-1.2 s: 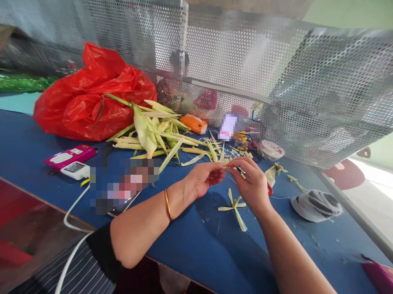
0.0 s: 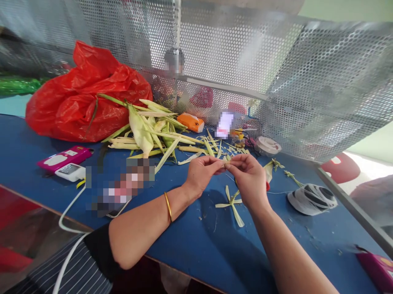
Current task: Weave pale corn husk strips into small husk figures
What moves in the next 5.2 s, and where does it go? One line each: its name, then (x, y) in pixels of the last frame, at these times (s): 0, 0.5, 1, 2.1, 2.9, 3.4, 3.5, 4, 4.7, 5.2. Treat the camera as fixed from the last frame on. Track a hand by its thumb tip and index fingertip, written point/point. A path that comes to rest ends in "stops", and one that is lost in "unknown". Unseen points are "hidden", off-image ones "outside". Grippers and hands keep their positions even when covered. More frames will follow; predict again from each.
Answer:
right hand: (226, 163)/(231, 161) (226, 164)/(232, 160) (226, 164)/(222, 165) (225, 165)/(220, 167) (228, 163)/(225, 165) (230, 161)/(231, 158) (230, 161)/(231, 158) (224, 165)/(223, 166) (222, 162)/(221, 165) (227, 161)/(227, 161)

